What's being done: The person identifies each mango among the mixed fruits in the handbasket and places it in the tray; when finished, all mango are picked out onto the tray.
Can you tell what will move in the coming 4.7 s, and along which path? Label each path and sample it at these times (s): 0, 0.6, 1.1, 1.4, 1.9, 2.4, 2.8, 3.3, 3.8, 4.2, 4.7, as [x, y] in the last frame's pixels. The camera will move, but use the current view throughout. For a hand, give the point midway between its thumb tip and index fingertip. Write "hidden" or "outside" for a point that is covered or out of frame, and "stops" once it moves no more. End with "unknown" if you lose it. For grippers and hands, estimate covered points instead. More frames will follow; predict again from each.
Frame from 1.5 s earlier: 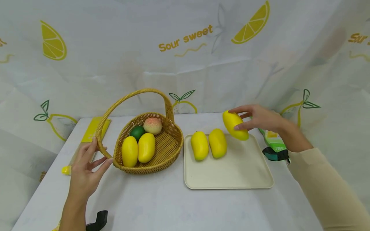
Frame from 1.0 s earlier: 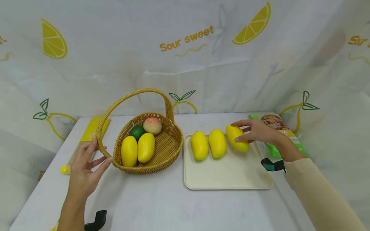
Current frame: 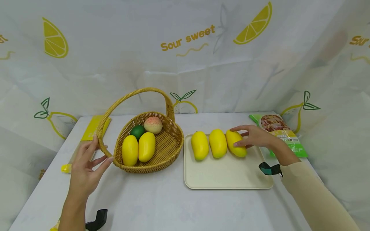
right hand: [236, 138] [237, 139] [237, 135] [236, 128] [223, 120] [207, 118] [193, 119] [174, 123] [160, 127] [154, 127] [149, 130]

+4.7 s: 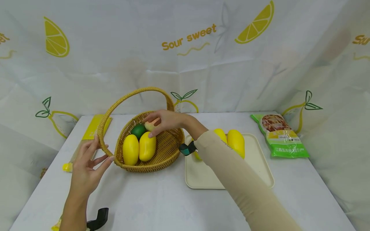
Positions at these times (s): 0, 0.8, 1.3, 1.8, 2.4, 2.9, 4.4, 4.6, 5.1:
yellow mango: [147, 146] [147, 146] [150, 148] [153, 147] [153, 147] [152, 142] [191, 130] [199, 130] [214, 139]
right hand: [149, 129] [146, 136] [145, 141] [147, 145] [147, 146] [146, 139] [189, 124] [198, 124] [212, 133]

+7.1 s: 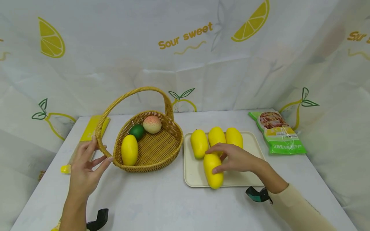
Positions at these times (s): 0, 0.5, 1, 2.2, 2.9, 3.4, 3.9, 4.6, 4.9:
right hand: [213, 163] [213, 164] [212, 163] [205, 147] [175, 137] [162, 132] [147, 130] [132, 135] [128, 136]

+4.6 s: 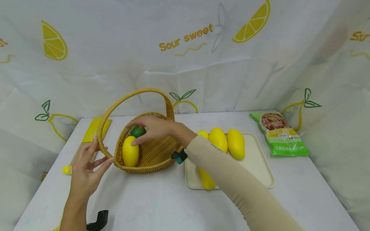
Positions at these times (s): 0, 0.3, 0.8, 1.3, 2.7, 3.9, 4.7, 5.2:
yellow mango: [131, 151] [131, 151] [131, 151] [132, 151] [134, 151] [143, 133] [171, 125] [197, 120]
right hand: [132, 136] [129, 137] [128, 141] [128, 146] [132, 146] [142, 126] [174, 116] [202, 112]

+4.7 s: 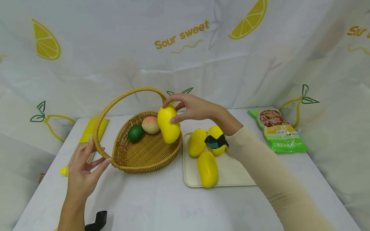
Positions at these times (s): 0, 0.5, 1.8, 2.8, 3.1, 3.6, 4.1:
yellow mango: [168, 124] [194, 119] [231, 159] [231, 167] [231, 167] [232, 167] [236, 166]
right hand: [171, 115] [199, 111] [236, 150] [234, 158] [235, 158] [236, 157] [240, 154]

